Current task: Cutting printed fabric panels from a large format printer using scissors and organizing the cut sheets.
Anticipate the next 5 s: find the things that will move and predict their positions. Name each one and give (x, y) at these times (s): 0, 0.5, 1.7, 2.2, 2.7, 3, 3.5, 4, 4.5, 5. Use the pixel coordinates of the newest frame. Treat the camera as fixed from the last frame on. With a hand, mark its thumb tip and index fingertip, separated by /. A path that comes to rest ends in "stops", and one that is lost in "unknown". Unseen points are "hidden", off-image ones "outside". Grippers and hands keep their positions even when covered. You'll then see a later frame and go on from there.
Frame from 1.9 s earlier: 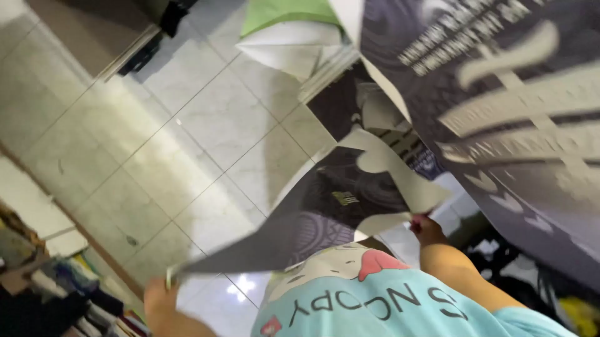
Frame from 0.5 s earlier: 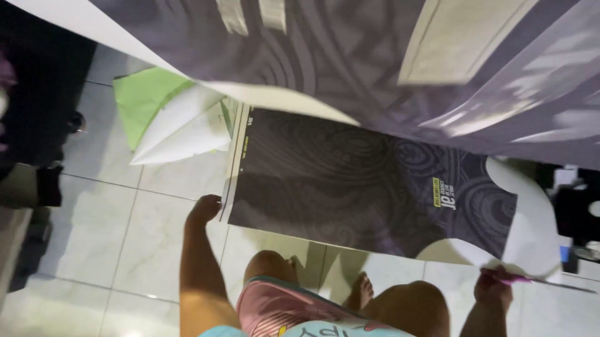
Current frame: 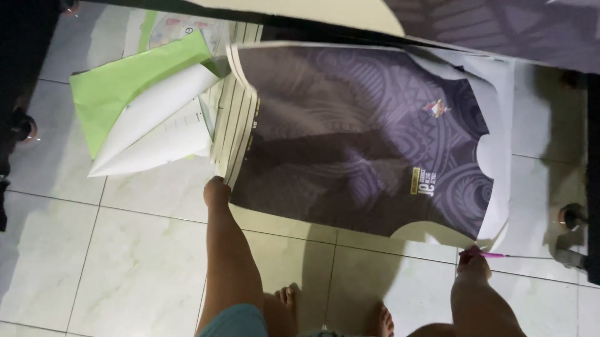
cut purple jersey panel sheet: (361, 145) (367, 132) outside stops
pink-handled scissors: (502, 256) (492, 243) outside outside (387, 335) hidden hidden hidden hidden hidden
left hand: (222, 192)/(224, 182) (227, 178)/(226, 169) outside outside outside unknown
right hand: (471, 245)/(476, 250) (464, 232)/(470, 235) outside unknown

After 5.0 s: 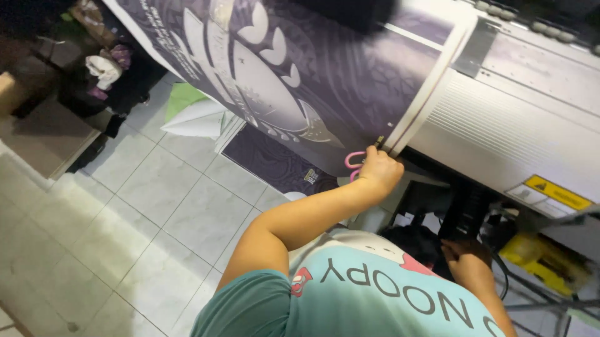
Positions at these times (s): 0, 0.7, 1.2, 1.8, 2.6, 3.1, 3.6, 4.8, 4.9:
long printed paper with crest design: (286, 75) (272, 71) (266, 84) (268, 82) (255, 54) (255, 59) (255, 54) (266, 56) (268, 56)
left hand: (393, 172)/(393, 175) (386, 171)/(388, 177) (386, 165)/(387, 172) (381, 169)/(381, 176) (384, 169)/(385, 175) (382, 172)/(383, 177) (385, 171)/(387, 171) (382, 175)/(385, 177) (382, 175)/(384, 177)
right hand: (444, 249)/(442, 240) (461, 249)/(459, 244) (458, 245)/(463, 247) (459, 247)/(466, 253) (461, 247)/(467, 253) (466, 248)/(466, 246) stops

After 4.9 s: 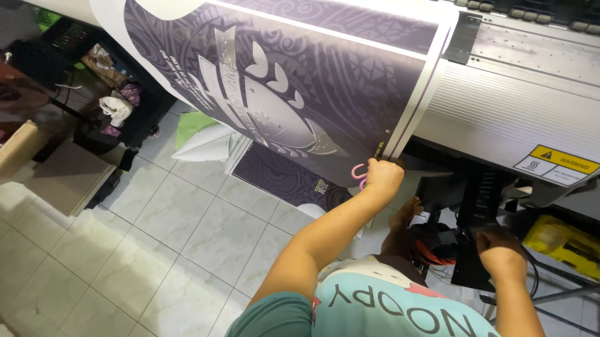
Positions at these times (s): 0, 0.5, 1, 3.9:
pink-handled scissors: (367, 174) (367, 174) (366, 175) (117, 45)
left hand: (389, 176)/(392, 178) (389, 177)/(392, 178) (388, 176)/(393, 178) (128, 49)/(126, 42)
right hand: (479, 236)/(478, 232) (480, 234)/(478, 232) (480, 233)/(478, 231) (433, 163)/(436, 160)

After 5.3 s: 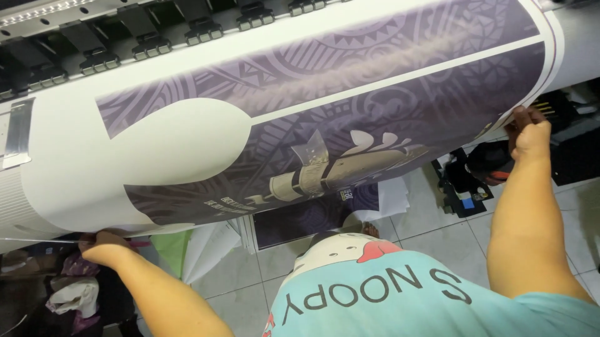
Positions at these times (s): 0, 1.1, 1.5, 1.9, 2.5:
left hand: (102, 234)/(86, 224) (103, 231)/(91, 221) (105, 234)/(97, 224) (106, 232)/(93, 229) (106, 241)/(99, 231)

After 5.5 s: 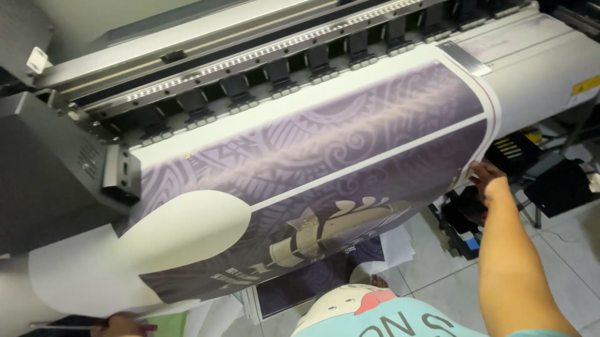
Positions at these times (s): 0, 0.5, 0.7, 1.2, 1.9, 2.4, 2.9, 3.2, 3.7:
pink-handled scissors: (98, 328) (73, 332) (67, 327) (70, 323) (72, 321) (78, 319) (79, 320) (75, 324) (81, 320)
left hand: (96, 319)/(104, 303) (99, 320)/(88, 311) (94, 316)/(83, 309) (96, 310)/(84, 302) (102, 312)/(94, 307) (99, 316)/(92, 304) (102, 311)/(88, 303) (96, 312)/(85, 304) (103, 311)/(91, 302)
right hand: (472, 161)/(474, 162) (487, 155)/(488, 153) (490, 144)/(491, 146) (485, 147)/(487, 146) (487, 149)/(486, 149) (489, 145)/(491, 146) (485, 147)/(486, 143) (487, 148)/(490, 150) (483, 149)/(486, 152)

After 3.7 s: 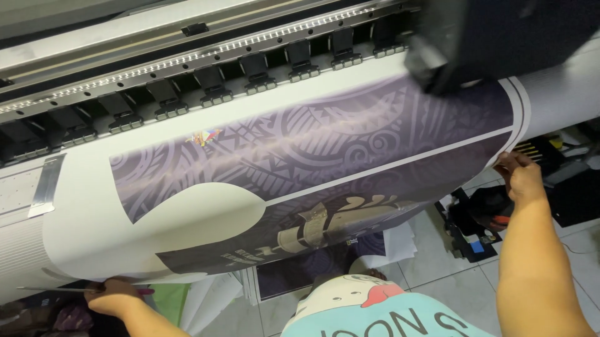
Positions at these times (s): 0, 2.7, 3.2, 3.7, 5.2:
pink-handled scissors: (86, 290) (94, 288) (97, 290) (96, 287) (102, 288)
left hand: (108, 284)/(96, 274) (107, 284)/(105, 277) (110, 284)/(103, 278) (112, 284)/(105, 275) (115, 286)/(112, 280)

